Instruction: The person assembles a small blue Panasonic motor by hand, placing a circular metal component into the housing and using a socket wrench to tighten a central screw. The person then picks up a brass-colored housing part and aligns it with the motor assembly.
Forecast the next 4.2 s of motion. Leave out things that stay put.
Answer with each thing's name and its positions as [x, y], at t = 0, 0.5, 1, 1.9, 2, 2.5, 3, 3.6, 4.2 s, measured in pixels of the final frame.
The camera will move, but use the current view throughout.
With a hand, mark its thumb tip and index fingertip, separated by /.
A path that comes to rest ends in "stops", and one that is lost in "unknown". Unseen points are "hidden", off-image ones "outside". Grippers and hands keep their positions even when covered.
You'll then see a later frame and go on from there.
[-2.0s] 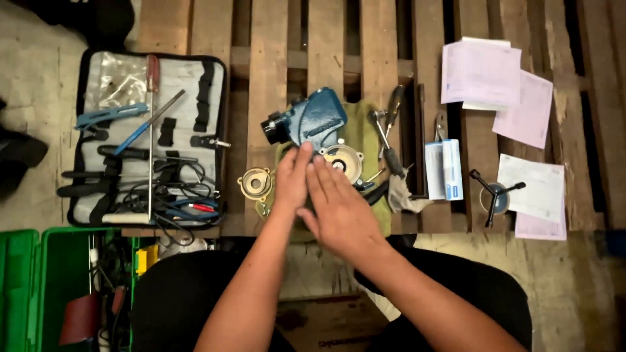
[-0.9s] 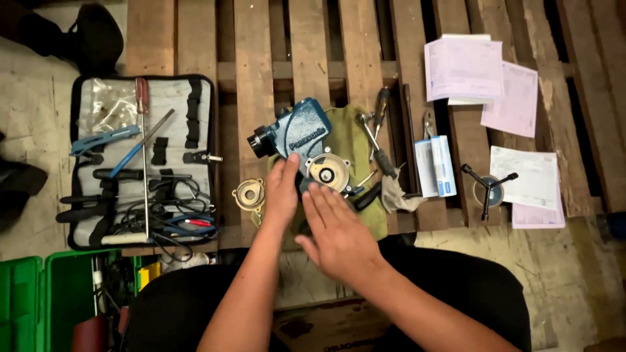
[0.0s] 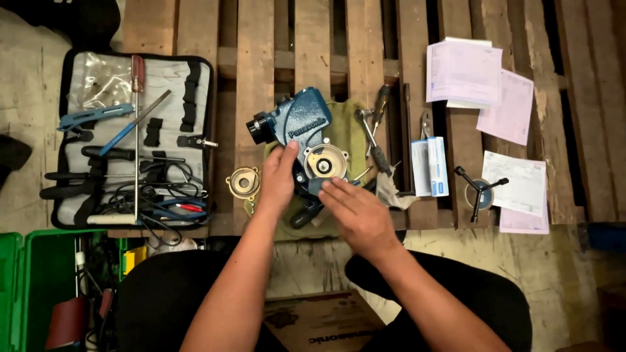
small blue-grey sandpaper piece: [316, 185] [319, 187] [322, 189] [332, 175] [331, 176] [325, 181] [319, 173] hidden hidden
right hand: [334, 206]/[318, 196] [389, 166]/[388, 152] [346, 184]/[335, 176] [346, 181]/[339, 173] [329, 189]/[322, 178] [308, 197]/[309, 180] [307, 191]/[308, 174] [345, 139]/[346, 138] [333, 141]/[343, 138]

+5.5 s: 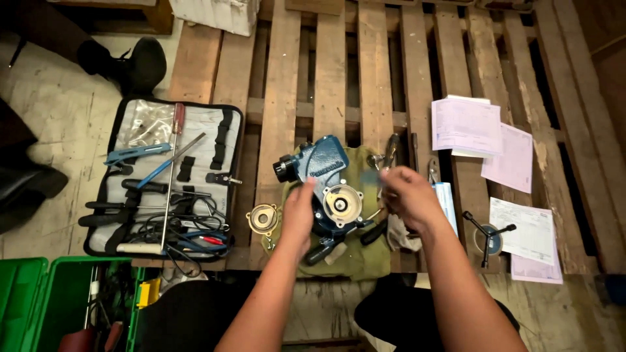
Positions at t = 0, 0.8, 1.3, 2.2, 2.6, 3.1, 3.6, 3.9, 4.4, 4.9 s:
brass impeller disc: hidden [309, 239] [253, 209] [312, 207] [308, 196] [305, 200] [309, 205] [320, 206] [328, 207] [341, 198]
small blue-grey sandpaper piece: [372, 178] [445, 227] [409, 238] [380, 252] stops
left hand: [311, 177]/[316, 189] [255, 208]/[325, 181] [241, 196]/[254, 181] [305, 196]/[304, 188] [298, 188]/[298, 180] [296, 190]/[299, 186] [300, 196]/[302, 191] [311, 200]/[311, 189] [317, 200]/[319, 185] [332, 209]/[328, 187]
right hand: [382, 174]/[385, 180] [457, 202]/[447, 211] [418, 234]/[417, 231] [388, 222]/[396, 219] [345, 208]/[345, 200] [336, 203]/[350, 207] [338, 209]/[347, 209] [344, 206]/[350, 204] [356, 202]/[362, 200] [343, 211]/[345, 201]

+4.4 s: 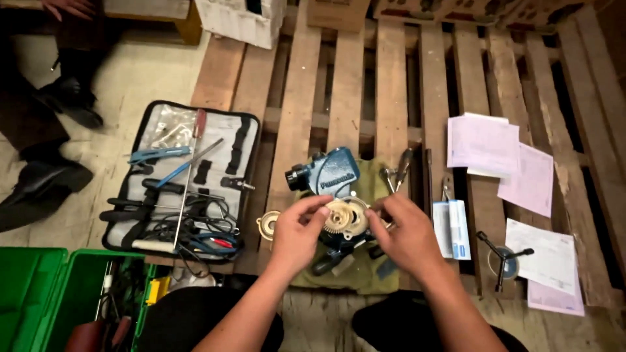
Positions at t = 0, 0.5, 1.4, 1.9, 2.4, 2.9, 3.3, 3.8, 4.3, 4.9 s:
brass impeller disc: [336, 216] [350, 208] [346, 213] [348, 216] stops
left hand: [326, 208]/[329, 193] [341, 219]/[338, 196] [326, 224]/[332, 206] [333, 229]/[337, 209] [338, 237]/[348, 217] [339, 210]/[300, 188] [341, 214]/[304, 185] [340, 215]/[324, 193] [340, 215]/[319, 188] [340, 216]/[324, 193]
right hand: [365, 213]/[371, 212] [351, 222]/[354, 211] [354, 218]/[360, 209] [353, 220]/[360, 212] [365, 211]/[374, 200] [366, 209]/[365, 209] [367, 209]/[363, 212] [364, 209]/[361, 214] [358, 217]/[370, 219] [358, 213]/[362, 212]

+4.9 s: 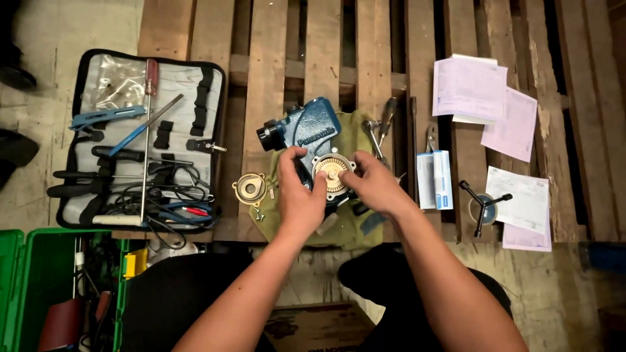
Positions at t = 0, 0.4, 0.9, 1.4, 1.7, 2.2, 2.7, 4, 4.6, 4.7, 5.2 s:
ratchet socket wrench: [376, 145] [376, 145] [376, 145] [376, 145] [376, 145] [376, 145] [376, 145] [376, 148] [379, 144] [391, 139] [488, 143]
left hand: [321, 176]/[302, 151] [322, 174]/[299, 148] [245, 166]/[227, 149] [134, 169]/[128, 161] [104, 165]/[102, 159] [179, 173]/[181, 173] [186, 177]/[185, 181] [192, 172]/[179, 182] [171, 189]/[149, 194] [172, 179]/[154, 177] [334, 167]/[332, 149]
right hand: [341, 172]/[344, 169] [341, 177]/[344, 171] [341, 176]/[346, 174] [342, 175]/[345, 166] [339, 175]/[350, 173] [342, 176]/[353, 175] [340, 175]/[346, 171] [383, 177]/[389, 162] [388, 169]/[394, 164] [397, 169]/[404, 161] [472, 196]/[476, 160]

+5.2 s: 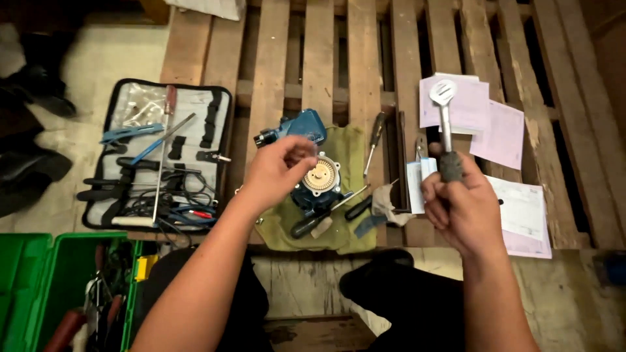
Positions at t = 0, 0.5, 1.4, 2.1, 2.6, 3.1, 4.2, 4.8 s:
ratchet socket wrench: [447, 139] [403, 140] [380, 158] [344, 182] [347, 183] [344, 186] [370, 162] [358, 171]
small metal pin: hidden [314, 160] [319, 166] hidden hidden hidden [323, 162] [325, 165]
left hand: [315, 163]/[314, 148] [314, 164]/[323, 155] [315, 172]/[323, 164] [319, 170]/[317, 173] [318, 171]/[320, 168] [319, 171]/[318, 171] [320, 167]/[326, 160] [324, 169]/[327, 163]
right hand: [435, 184]/[436, 153] [389, 162]/[393, 150] [382, 171]/[379, 162] [345, 195]/[345, 186] [344, 194]/[342, 189] [345, 196]/[341, 195] [371, 174]/[364, 174] [361, 181]/[356, 180]

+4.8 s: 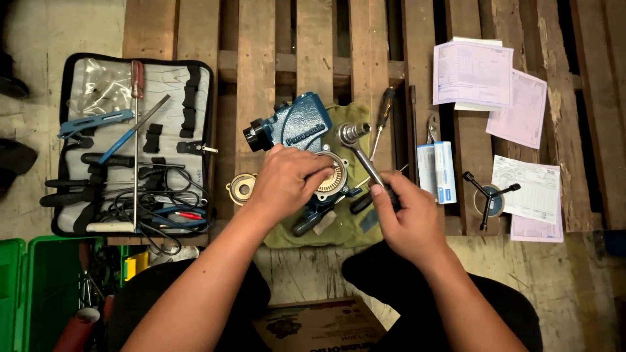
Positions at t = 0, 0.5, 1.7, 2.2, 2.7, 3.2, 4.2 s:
ratchet socket wrench: [371, 169] [360, 179] [384, 164] [376, 172] [355, 191] [351, 192] [421, 154]
small metal pin: [334, 165] hidden [327, 169] hidden hidden hidden [316, 174]
left hand: [332, 170]/[336, 163] [333, 172]/[334, 169] [324, 175]/[332, 169] [327, 178]/[330, 176] [331, 179]/[329, 180] [329, 178]/[326, 180] [328, 178]/[312, 180]
right hand: [378, 188]/[371, 184] [364, 197]/[360, 192] [392, 184]/[382, 185] [386, 192]/[376, 187] [358, 212]/[355, 201] [355, 211]/[352, 201] [420, 169]/[419, 172]

